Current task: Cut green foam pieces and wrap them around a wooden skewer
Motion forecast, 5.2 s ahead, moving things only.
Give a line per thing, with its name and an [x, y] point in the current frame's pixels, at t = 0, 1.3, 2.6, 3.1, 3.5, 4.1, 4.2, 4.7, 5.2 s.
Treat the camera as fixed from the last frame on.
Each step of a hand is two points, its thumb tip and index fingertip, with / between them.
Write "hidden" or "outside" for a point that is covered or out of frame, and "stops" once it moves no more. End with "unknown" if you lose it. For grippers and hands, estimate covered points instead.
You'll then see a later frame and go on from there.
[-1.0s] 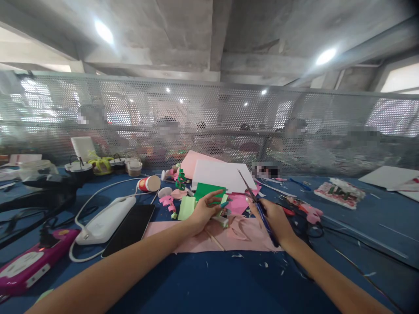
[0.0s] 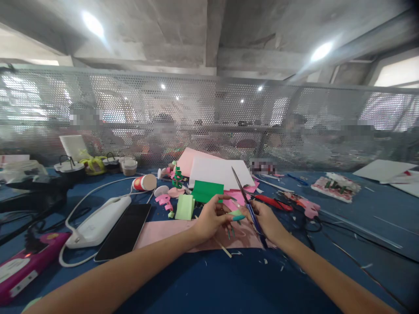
blue-handled scissors: [249, 206] [250, 208] [265, 200] [265, 203] [262, 204] [255, 208] [253, 207] stops
light green foam strip: [236, 215] [233, 228] [233, 218] [224, 192] [222, 188] [219, 177] [219, 177] [226, 177] [222, 175]
left hand: [237, 216]/[231, 201] [240, 223]/[238, 223] [238, 220]/[237, 212] [226, 196]/[228, 183] [224, 192]/[226, 179] [218, 189]/[219, 165] [218, 191]/[221, 164] [225, 192]/[228, 163] [224, 191]/[223, 161]
right hand: [236, 208]/[247, 216] [239, 217]/[240, 212] [248, 197]/[252, 203] [252, 196]/[247, 204] [251, 199]/[246, 205] [244, 205]/[242, 211] [242, 207]/[241, 213] [235, 211]/[238, 216] [239, 207]/[245, 217]

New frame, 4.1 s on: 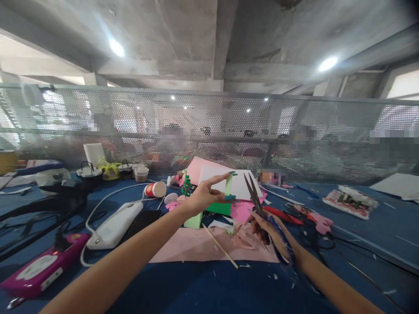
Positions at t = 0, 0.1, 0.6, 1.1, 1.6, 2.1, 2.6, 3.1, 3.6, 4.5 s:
blue-handled scissors: [265, 218] [263, 218] [261, 222] [260, 219] [262, 220] [259, 225] [264, 231] stops
light green foam strip: [228, 187] [229, 187] [236, 187] [232, 185] [226, 206] [229, 212] [242, 213] [255, 215] [256, 212] [257, 224]
left hand: [227, 198]/[229, 175] [228, 200]/[231, 174] [235, 202]/[238, 174] [233, 201]/[232, 172] [236, 210]/[230, 208] [225, 201]/[237, 200] [228, 206]/[238, 199] [246, 235]/[260, 227] [232, 210]/[244, 210] [234, 214]/[235, 236]
right hand: [254, 215]/[251, 221] [251, 217]/[250, 223] [245, 221]/[247, 226] [248, 217]/[254, 228] [262, 221]/[266, 225] [247, 219]/[250, 224] [244, 216]/[245, 220] [258, 207]/[255, 206] [260, 206]/[258, 200] [269, 201]/[272, 196]

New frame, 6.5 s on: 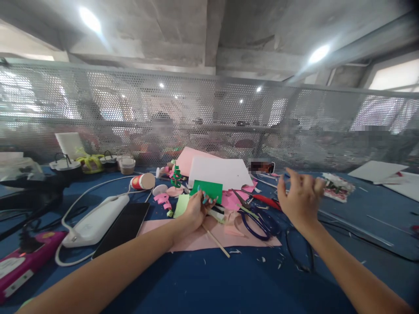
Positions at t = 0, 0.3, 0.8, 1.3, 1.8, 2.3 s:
light green foam strip: [215, 212] [213, 212] [225, 216] [240, 210] [237, 202] [247, 206]
left hand: [205, 186]/[204, 195] [211, 189]/[209, 193] [222, 206]/[223, 209] [245, 236]/[251, 233] [231, 212]/[233, 215] [228, 204]/[226, 211]
right hand: [281, 179]/[285, 173] [240, 200]/[223, 231] [243, 197]/[229, 209] [244, 197]/[236, 201] [251, 194]/[250, 194] [254, 192]/[253, 195]

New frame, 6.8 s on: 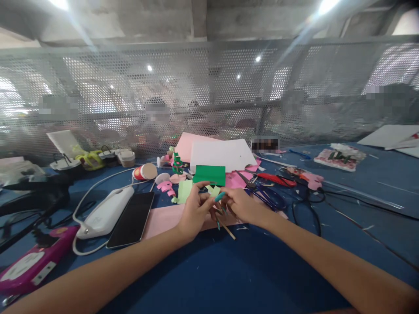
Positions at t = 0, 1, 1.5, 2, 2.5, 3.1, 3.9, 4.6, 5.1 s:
light green foam strip: [215, 192] [214, 195] [222, 183] [214, 179] [215, 179] [226, 187] [223, 190] [221, 208] [221, 192]
left hand: [219, 195]/[211, 185] [222, 200]/[213, 181] [216, 192]/[212, 183] [210, 189]/[205, 184] [211, 190]/[207, 187] [222, 198]/[218, 206] [222, 198]/[215, 195] [215, 192]/[213, 187] [217, 198]/[218, 193]
right hand: [221, 198]/[220, 205] [217, 189]/[225, 205] [222, 178]/[224, 186] [223, 178]/[218, 182] [229, 171]/[229, 186] [216, 193]/[225, 198] [217, 186]/[224, 203] [213, 201]/[212, 207] [220, 194]/[216, 198]

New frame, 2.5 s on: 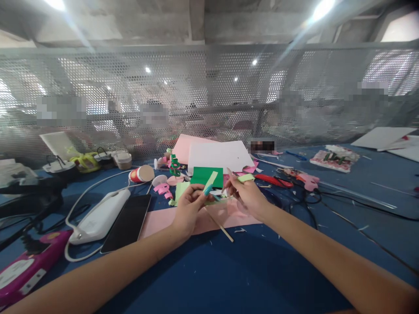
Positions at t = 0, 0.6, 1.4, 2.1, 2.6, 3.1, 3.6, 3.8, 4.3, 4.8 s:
light green foam strip: [213, 181] [223, 189] [221, 192] [219, 210] [219, 194] [218, 189] [221, 187] [221, 186] [223, 190] [222, 195]
left hand: [209, 192]/[205, 189] [219, 200]/[216, 208] [220, 200]/[213, 197] [212, 194]/[211, 189] [214, 201]/[216, 195] [217, 200]/[219, 195] [217, 201]/[218, 197] [216, 201]/[220, 194] [215, 203]/[217, 194] [221, 205]/[212, 188]
right hand: [226, 172]/[227, 188] [214, 195]/[223, 200] [215, 188]/[222, 205] [211, 204]/[210, 209] [218, 196]/[214, 200] [219, 188]/[216, 191] [222, 182]/[221, 184] [222, 183]/[219, 185] [221, 192]/[219, 187] [217, 200]/[215, 194]

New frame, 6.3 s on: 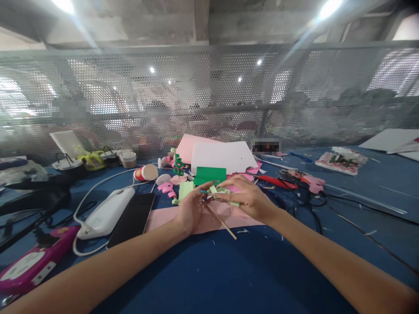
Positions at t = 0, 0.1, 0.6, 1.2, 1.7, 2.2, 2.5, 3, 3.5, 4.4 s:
light green foam strip: [219, 192] [218, 192] [216, 185] [215, 188] [212, 190] [209, 189] [207, 189] [209, 187] [214, 191] [221, 205]
left hand: [202, 191]/[212, 183] [202, 191]/[210, 182] [211, 191]/[209, 180] [217, 198]/[208, 180] [220, 201]/[212, 178] [217, 196]/[208, 177] [215, 194]/[205, 177] [215, 196]/[202, 177] [215, 199]/[205, 181] [219, 203]/[211, 182]
right hand: [232, 194]/[214, 199] [232, 198]/[213, 200] [229, 197]/[221, 194] [226, 191]/[228, 190] [224, 196]/[221, 193] [221, 198]/[220, 195] [221, 200]/[220, 197] [220, 205]/[218, 201] [221, 209]/[218, 204] [222, 202]/[231, 189]

